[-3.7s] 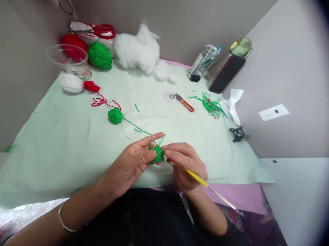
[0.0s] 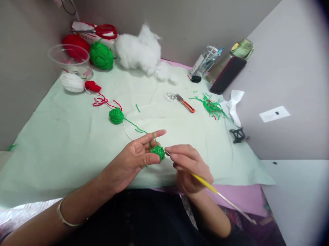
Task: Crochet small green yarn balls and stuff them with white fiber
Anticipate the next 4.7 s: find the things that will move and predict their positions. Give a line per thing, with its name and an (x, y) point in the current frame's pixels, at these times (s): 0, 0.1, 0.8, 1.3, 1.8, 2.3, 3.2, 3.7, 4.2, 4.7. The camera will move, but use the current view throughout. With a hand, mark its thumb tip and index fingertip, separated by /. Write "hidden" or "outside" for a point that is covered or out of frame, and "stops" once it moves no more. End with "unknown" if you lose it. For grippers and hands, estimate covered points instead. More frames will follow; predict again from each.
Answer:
yellow-handled crochet hook: hidden (206, 176) (202, 144) (198, 150) (196, 156) (195, 141) (200, 158) (177, 191) (204, 178) (201, 147)
small green crocheted ball: (158, 153) (155, 150) (154, 154) (161, 153) (159, 152) (157, 151) (156, 154) (158, 152) (160, 155) (151, 155)
left hand: (164, 154)/(166, 131) (163, 154)/(163, 129) (155, 145)/(166, 138) (161, 151)/(167, 136) (163, 157)/(162, 127) (163, 154)/(158, 123) (160, 155)/(163, 130) (164, 153)/(161, 129) (165, 157)/(163, 131) (155, 145)/(165, 139)

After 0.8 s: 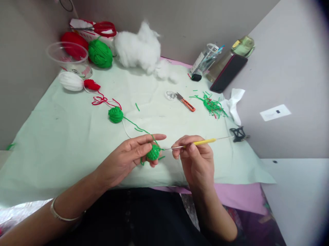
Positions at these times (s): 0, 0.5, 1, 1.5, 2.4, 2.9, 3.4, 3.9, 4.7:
yellow-handled crochet hook: (202, 142) (198, 149) (195, 155) (195, 140) (200, 156) (176, 190) (204, 177) (201, 146) (198, 142)
small green crocheted ball: (153, 152) (160, 152) (158, 151) (157, 149) (155, 153) (158, 151) (159, 154) (151, 153) (159, 145)
left hand: (154, 143)/(166, 137) (161, 150)/(167, 135) (163, 156)/(162, 126) (162, 152)/(158, 121) (160, 154)/(162, 128) (163, 152)/(160, 128) (165, 156)/(163, 129) (154, 144)/(165, 138) (165, 149)/(160, 119)
right hand: (188, 144)/(181, 145) (179, 146)/(174, 143) (170, 150)/(167, 147) (181, 142)/(175, 142) (174, 155)/(167, 153) (163, 160)/(154, 156) (171, 160)/(167, 155) (186, 147)/(181, 147) (177, 138)/(172, 133)

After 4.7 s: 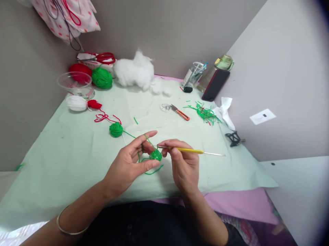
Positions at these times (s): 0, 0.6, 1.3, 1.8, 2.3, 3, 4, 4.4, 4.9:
yellow-handled crochet hook: (189, 150) (194, 154) (191, 168) (202, 179) (197, 150) (185, 178) (206, 142) (216, 142) (223, 143)
small green crocheted ball: (156, 156) (156, 156) (153, 151) (161, 154) (159, 146) (155, 155) (163, 144) (158, 145) (163, 151)
left hand: (161, 159)/(156, 132) (160, 160)/(154, 123) (162, 153)/(151, 121) (166, 157)/(160, 127) (164, 148)/(162, 125) (163, 139)/(166, 123) (170, 133)/(166, 109) (166, 129)/(169, 117) (170, 139)/(168, 117)
right hand: (171, 148)/(166, 145) (172, 152)/(168, 149) (162, 156)/(155, 152) (171, 158)/(168, 156) (175, 145)/(170, 142) (166, 152)/(159, 147) (180, 133)/(174, 131) (187, 134)/(180, 131) (194, 137)/(188, 136)

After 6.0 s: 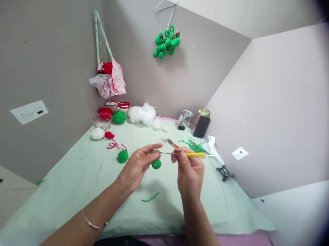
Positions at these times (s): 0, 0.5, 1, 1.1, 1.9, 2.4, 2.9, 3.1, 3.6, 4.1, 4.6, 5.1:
yellow-handled crochet hook: (194, 155) (155, 132) (145, 128) (145, 128) (148, 132) (148, 133) (150, 136) (147, 133) (147, 133) (145, 130) (145, 130) (141, 128)
small green crocheted ball: (156, 164) (143, 144) (141, 143) (141, 143) (142, 146) (142, 147) (142, 148) (141, 146) (141, 146) (140, 145) (135, 145) (132, 143)
orange thread snips: (174, 145) (173, 142) (172, 140) (163, 143) (150, 157) (155, 152) (153, 154) (157, 154) (160, 154) (164, 155) (164, 155) (157, 154)
left hand: (162, 153)/(162, 146) (149, 134)/(146, 138) (142, 133)/(142, 135) (142, 133)/(143, 135) (144, 137)/(144, 138) (144, 138)/(144, 140) (145, 140)/(146, 141) (143, 138)/(143, 140) (143, 138)/(143, 139) (142, 136)/(140, 138) (137, 137)/(138, 136) (135, 135)/(135, 135)
right hand: (179, 152)/(173, 151) (172, 144)/(171, 141) (175, 139)/(170, 142) (165, 141)/(162, 147) (150, 156)/(149, 161) (156, 151)/(156, 157) (154, 153)/(154, 159) (156, 154)/(156, 156) (148, 156)/(148, 154) (147, 154)/(146, 155) (148, 157)/(145, 161) (159, 155)/(157, 159)

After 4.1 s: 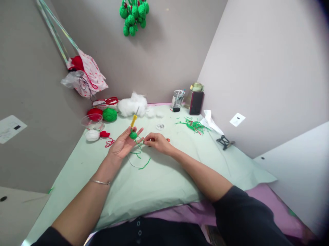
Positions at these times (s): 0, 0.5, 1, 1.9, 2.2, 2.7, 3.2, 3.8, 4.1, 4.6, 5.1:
yellow-handled crochet hook: (134, 120) (136, 120) (131, 119) (139, 123) (157, 136) (181, 121) (155, 135) (159, 128) stops
small green crocheted ball: (134, 135) (130, 137) (126, 136) (130, 138) (140, 144) (142, 147) (138, 142) (140, 139) (143, 138) (143, 136) (140, 138)
orange thread snips: (160, 140) (160, 140) (154, 140) (154, 132) (154, 134) (153, 137) stops
left hand: (133, 127)/(132, 129) (130, 129)/(130, 127) (127, 127)/(126, 127) (132, 129)/(132, 130) (145, 135)/(144, 137) (150, 139)/(148, 143) (146, 140)/(147, 140) (143, 133)/(148, 136) (145, 137)/(147, 131) (146, 136)/(148, 133) (142, 132)/(146, 135)
right hand: (144, 143)/(143, 144) (145, 145)/(143, 150) (157, 141)/(156, 145) (152, 135)/(152, 132) (147, 138)/(143, 133) (175, 115)/(170, 114) (148, 140)/(148, 144) (152, 133)/(154, 136) stops

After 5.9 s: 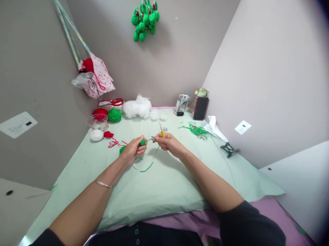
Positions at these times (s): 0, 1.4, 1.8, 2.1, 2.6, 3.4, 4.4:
yellow-handled crochet hook: (163, 133) (164, 133) (165, 132) (164, 132) (166, 131) (183, 112) hidden
small green crocheted ball: (142, 142) (143, 140) (144, 139) (143, 139) (146, 138) (171, 122) (166, 123)
left hand: (147, 135)/(146, 143) (150, 141)/(146, 138) (149, 140)/(147, 135) (146, 134)/(147, 142) (149, 140)/(148, 136) (135, 127)/(139, 135) (119, 124)/(122, 127)
right hand: (154, 137)/(155, 142) (156, 136)/(157, 140) (157, 135)/(158, 139) (156, 136)/(157, 140) (158, 134)/(158, 138) (174, 112)/(173, 114) unknown

